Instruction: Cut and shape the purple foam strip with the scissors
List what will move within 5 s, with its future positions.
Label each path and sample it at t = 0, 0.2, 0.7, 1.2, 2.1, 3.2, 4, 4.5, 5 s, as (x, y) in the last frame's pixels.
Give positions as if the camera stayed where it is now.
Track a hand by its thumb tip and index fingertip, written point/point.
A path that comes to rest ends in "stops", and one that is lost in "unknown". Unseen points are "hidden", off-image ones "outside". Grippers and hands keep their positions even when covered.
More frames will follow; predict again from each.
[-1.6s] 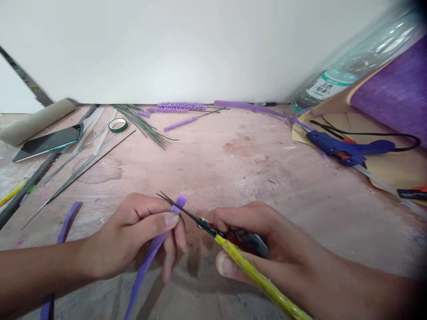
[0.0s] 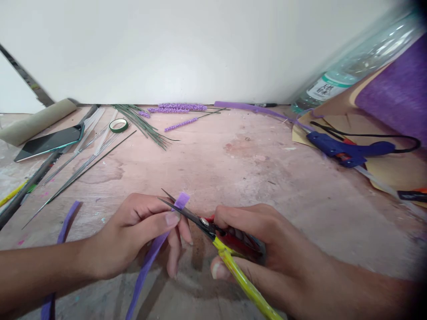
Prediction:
left hand: (183, 213)/(187, 244) (182, 212)/(187, 241) (183, 215)/(180, 250) (184, 214)/(184, 249) (182, 213)/(183, 242) (183, 214)/(182, 248) (181, 216)/(181, 245) (182, 215)/(179, 247) (182, 214)/(178, 247)
right hand: (202, 269)/(213, 264) (202, 274)/(211, 268) (205, 273)/(213, 269) (205, 263)/(213, 273) (203, 267)/(216, 267) unknown

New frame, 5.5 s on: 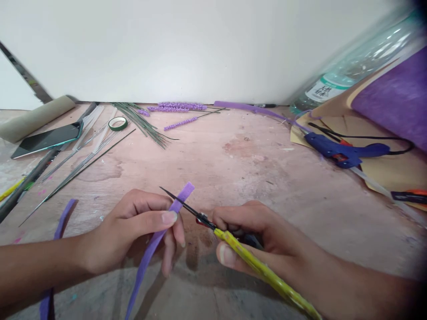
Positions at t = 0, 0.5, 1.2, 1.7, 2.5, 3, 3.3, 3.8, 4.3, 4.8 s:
yellow-handled scissors: (219, 233) (219, 235) (219, 234) (219, 235) (218, 238) stops
left hand: (182, 213)/(182, 242) (178, 206)/(178, 234) (182, 211)/(178, 240) (181, 213)/(175, 244) (181, 206)/(185, 234) (180, 215)/(187, 238) (182, 211)/(183, 241) (181, 214)/(176, 245) (183, 214)/(180, 246) (179, 207)/(182, 233)
right hand: (205, 249)/(212, 264) (198, 253)/(216, 254) (205, 256)/(209, 261) (204, 254)/(214, 266) (199, 260)/(209, 258) (202, 264)/(222, 262) (205, 271)/(223, 269) (206, 267)/(222, 271) (204, 261)/(222, 267) (201, 261)/(213, 256)

